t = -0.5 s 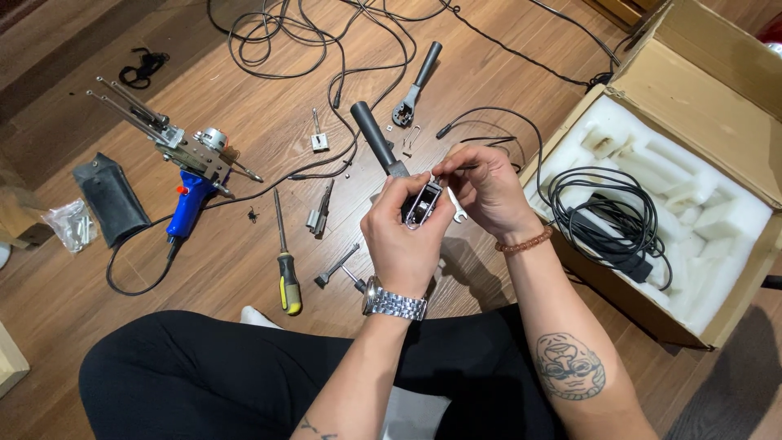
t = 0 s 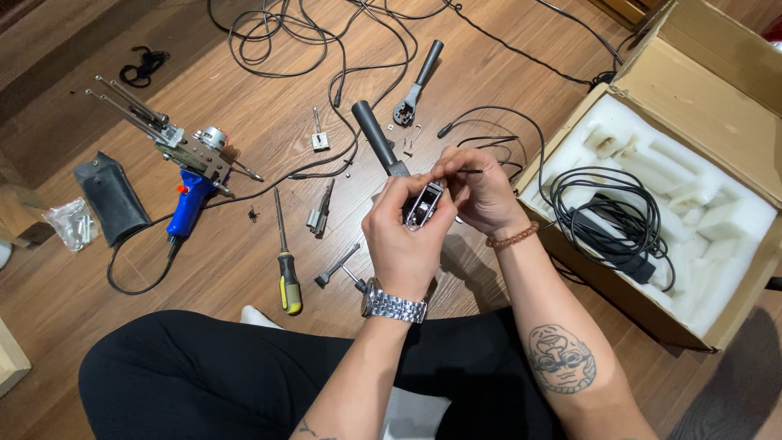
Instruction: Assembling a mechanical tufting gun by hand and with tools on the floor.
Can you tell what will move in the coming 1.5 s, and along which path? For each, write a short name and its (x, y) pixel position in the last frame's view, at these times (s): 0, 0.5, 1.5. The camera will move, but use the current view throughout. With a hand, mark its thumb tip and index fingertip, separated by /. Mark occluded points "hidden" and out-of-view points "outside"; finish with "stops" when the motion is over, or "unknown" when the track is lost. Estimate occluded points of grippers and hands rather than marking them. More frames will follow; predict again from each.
left hand: (443, 195)/(430, 190) (446, 193)/(429, 188) (374, 207)/(387, 142)
right hand: (474, 172)/(445, 168) (473, 160)/(448, 166) (429, 176)/(428, 177)

